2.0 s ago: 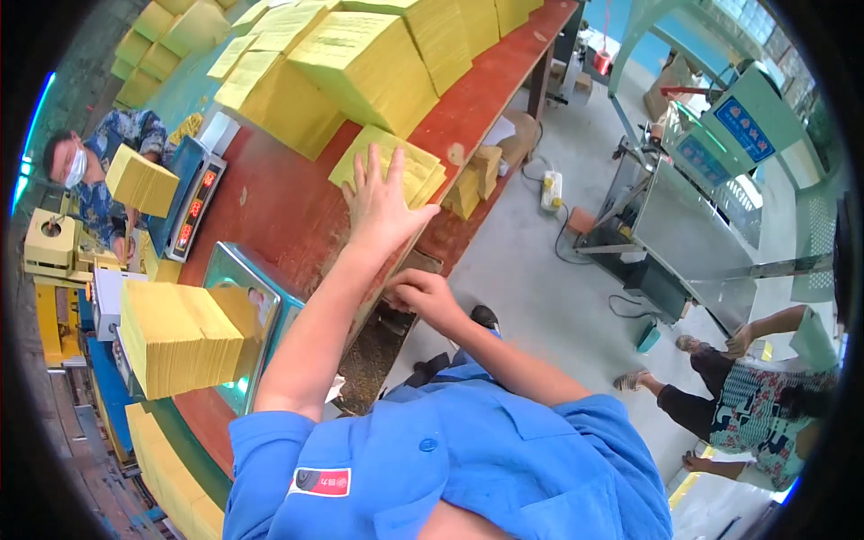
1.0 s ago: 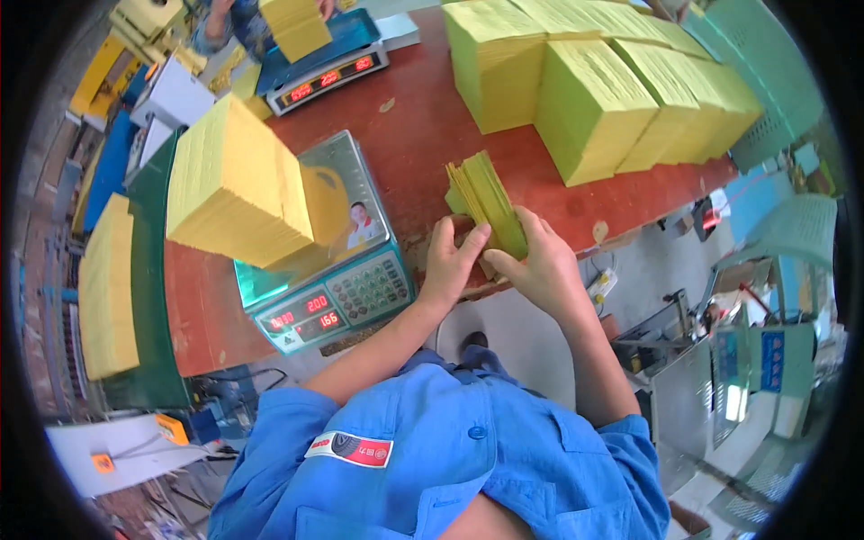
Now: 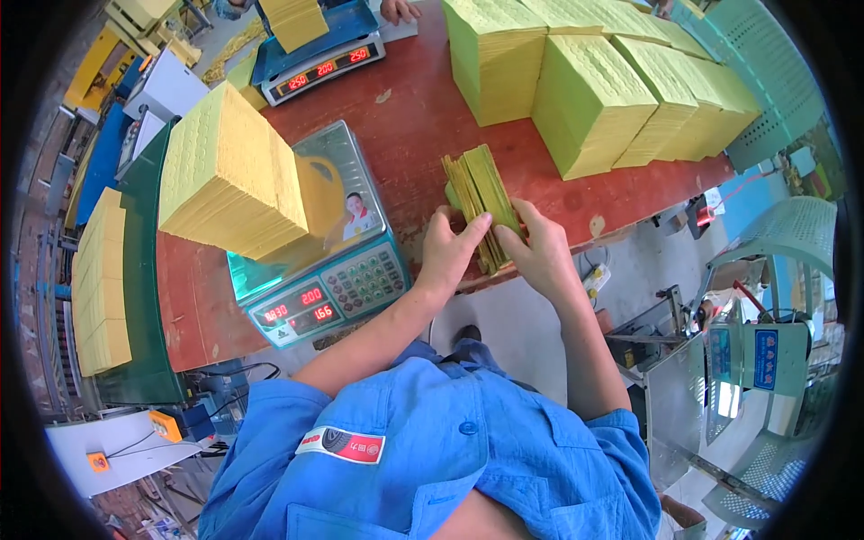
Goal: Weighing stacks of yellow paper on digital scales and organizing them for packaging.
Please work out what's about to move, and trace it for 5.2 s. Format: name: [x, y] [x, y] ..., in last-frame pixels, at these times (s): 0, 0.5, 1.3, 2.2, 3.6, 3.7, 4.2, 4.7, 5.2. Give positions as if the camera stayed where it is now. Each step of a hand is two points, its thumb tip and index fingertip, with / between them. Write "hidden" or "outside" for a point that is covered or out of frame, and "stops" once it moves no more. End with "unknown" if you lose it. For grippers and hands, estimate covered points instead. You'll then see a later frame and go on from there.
bundle of yellow paper: [486, 200] [489, 199] [495, 198] [566, 255] [561, 199] [546, 204] [386, 208] [196, 119] [210, 115]
left hand: [482, 216]/[471, 214] [467, 212]/[470, 220] [466, 213]/[474, 211] [551, 234]/[542, 228] [531, 215]/[530, 190] [517, 218]/[513, 193] [325, 239]/[334, 190] [148, 130]/[168, 131] [164, 138]/[182, 135]
right hand: [503, 229]/[511, 203] [502, 232]/[509, 207] [503, 229]/[518, 190] [596, 288]/[578, 261] [576, 226]/[576, 207] [570, 236]/[568, 216] [465, 223]/[450, 193] [198, 96]/[217, 111] [218, 99]/[239, 110]

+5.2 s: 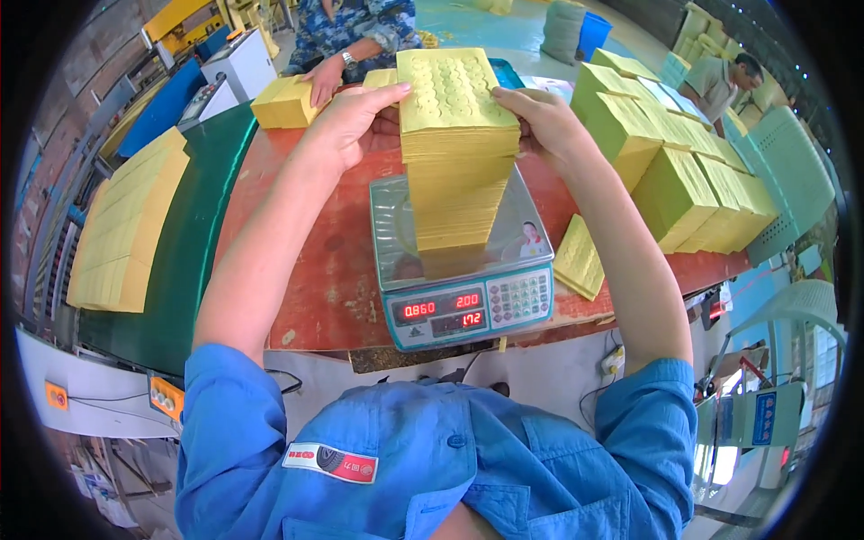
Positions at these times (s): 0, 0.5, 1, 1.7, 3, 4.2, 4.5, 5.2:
bundle of yellow paper: [455, 97] [453, 102] [446, 96] hidden [447, 94] [651, 261] [642, 303] [621, 273]
left hand: [410, 87]/[415, 97] [407, 93]/[404, 114] [318, 166]/[332, 168] [294, 298]/[304, 293] [434, 129]/[437, 96] [557, 323]/[579, 291] [584, 290]/[589, 263] [571, 295]/[569, 274]
right hand: [495, 92]/[491, 110] [493, 95]/[491, 114] [562, 143]/[546, 145] [584, 280]/[573, 276] [578, 281]/[569, 277] [669, 272]/[663, 251] [661, 312]/[656, 296] [635, 279]/[628, 264]

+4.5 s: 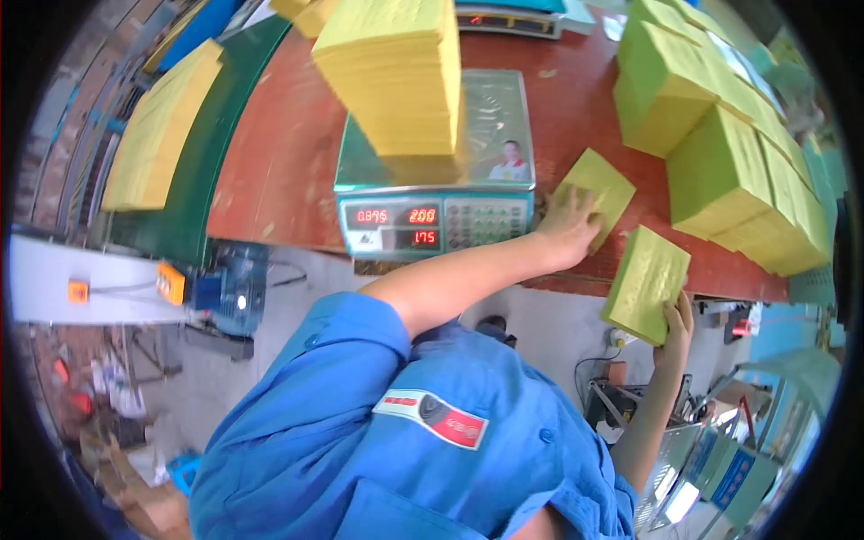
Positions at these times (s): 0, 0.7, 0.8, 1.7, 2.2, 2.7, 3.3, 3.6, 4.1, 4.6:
bundle of yellow paper: [647, 285] [633, 239] stops
thin pile of yellow paper: [595, 194] [570, 196] [571, 199] stops
thin sheaf of yellow sheets: hidden hidden hidden hidden [625, 233] [623, 209] outside [440, 0] [428, 10] [423, 5]
left hand: [583, 244]/[597, 215] [566, 245]/[570, 220] [568, 249]/[574, 221] [620, 270]/[621, 267] [610, 280]/[611, 278] [572, 224]/[568, 235] outside/[347, 15] outside/[359, 20] [357, 5]/[349, 28] [267, 156]/[269, 173]
right hand: [668, 305]/[671, 283] [652, 253]/[650, 233] [649, 248]/[649, 229] [650, 321]/[647, 309] [659, 300]/[647, 292] [651, 264]/[653, 235] outside outside [448, 7]/outside [593, 168]/[587, 155]

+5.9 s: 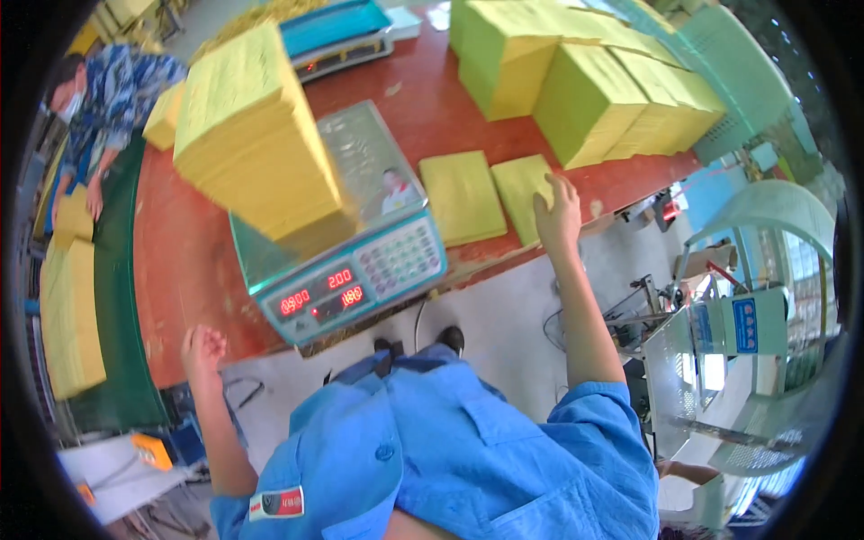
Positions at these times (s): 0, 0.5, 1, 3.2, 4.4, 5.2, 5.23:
tall yellow paper stack: [257, 135] [257, 135] [257, 135] [532, 102] [554, 110] stops
bundle of yellow paper: [525, 196] [520, 216] [525, 223] [550, 210] [520, 230] [520, 223] [520, 223]
left hand: [198, 325]/[205, 331] [185, 299]/[194, 305] [133, 136]/[160, 132] [522, 71]/[518, 92] [455, 203]/[447, 185] [251, 236]/[269, 234] [252, 238]/[269, 235]
right hand: [539, 198]/[548, 179] [532, 224]/[545, 202] [536, 226]/[547, 203] [552, 154]/[531, 157] [549, 253]/[545, 258] [412, 185]/[408, 171] [411, 188]/[410, 175]

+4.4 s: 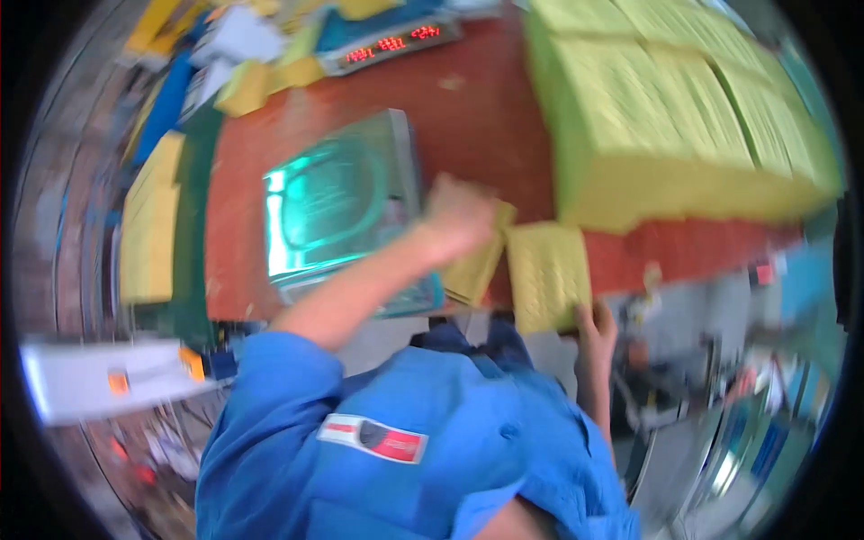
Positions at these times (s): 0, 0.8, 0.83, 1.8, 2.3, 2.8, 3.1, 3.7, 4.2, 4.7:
bundle of yellow paper: [548, 277] [522, 285] [522, 285] [550, 272] [499, 297] [467, 265] stops
thin pile of yellow paper: [477, 263] [477, 263] [477, 263] [477, 263] [420, 267] [394, 280] stops
teal digital scale: [348, 216] [350, 226] [351, 226] [280, 241] stops
left hand: [486, 227]/[487, 203] [290, 224]/[310, 220] [291, 225]/[311, 221] [414, 240]/[423, 201] [435, 259]/[431, 217] [506, 232]/[527, 159] [582, 194]/[649, 145] [531, 261]/[579, 205] [211, 346]/[207, 339] [205, 379]/[191, 371]
right hand: [580, 307]/[578, 308] [424, 211]/[433, 189] [424, 213]/[437, 192] [601, 290]/[617, 288] [534, 315]/[536, 314] [577, 235]/[590, 233] [584, 215]/[593, 216] [600, 230]/[606, 222] [368, 264]/[366, 263] [225, 346]/[220, 343]

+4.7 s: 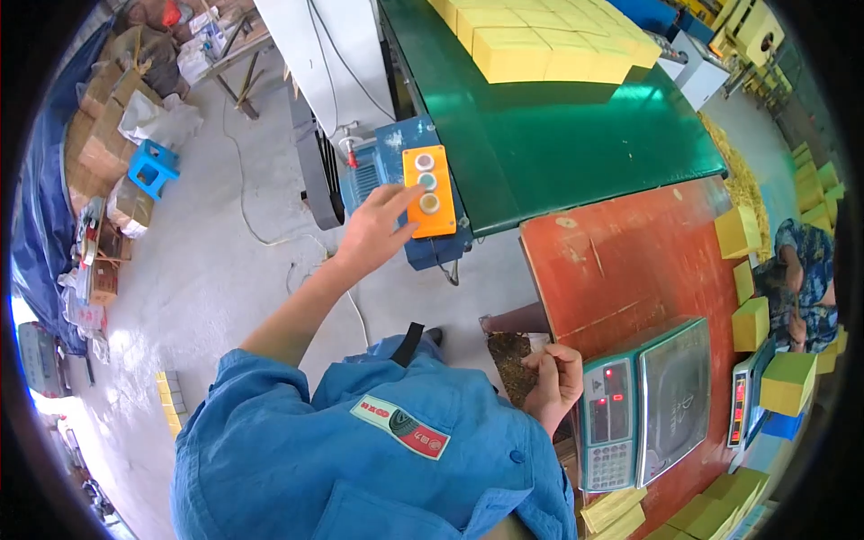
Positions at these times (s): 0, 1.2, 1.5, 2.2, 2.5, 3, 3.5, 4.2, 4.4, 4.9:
yellow paper block: [510, 55] [510, 55] [510, 55] [510, 55] [510, 55] [510, 55] [510, 55] [589, 216] [565, 241] [542, 245]
left hand: [409, 224]/[420, 193] [398, 225]/[417, 205] [392, 220]/[408, 199] [395, 223]/[412, 204] [397, 229]/[414, 208] [400, 225]/[417, 207] [392, 223]/[412, 205] [626, 246]/[643, 213] [594, 281]/[625, 251] [577, 242]/[583, 246]
right hand: [546, 359]/[550, 350] [539, 375]/[538, 369] [531, 383]/[529, 378] [518, 369]/[515, 362] [496, 346]/[490, 340] [483, 321]/[478, 314] [496, 330]/[492, 323] [482, 353]/[479, 346] [497, 332]/[500, 320] [527, 339]/[567, 326]

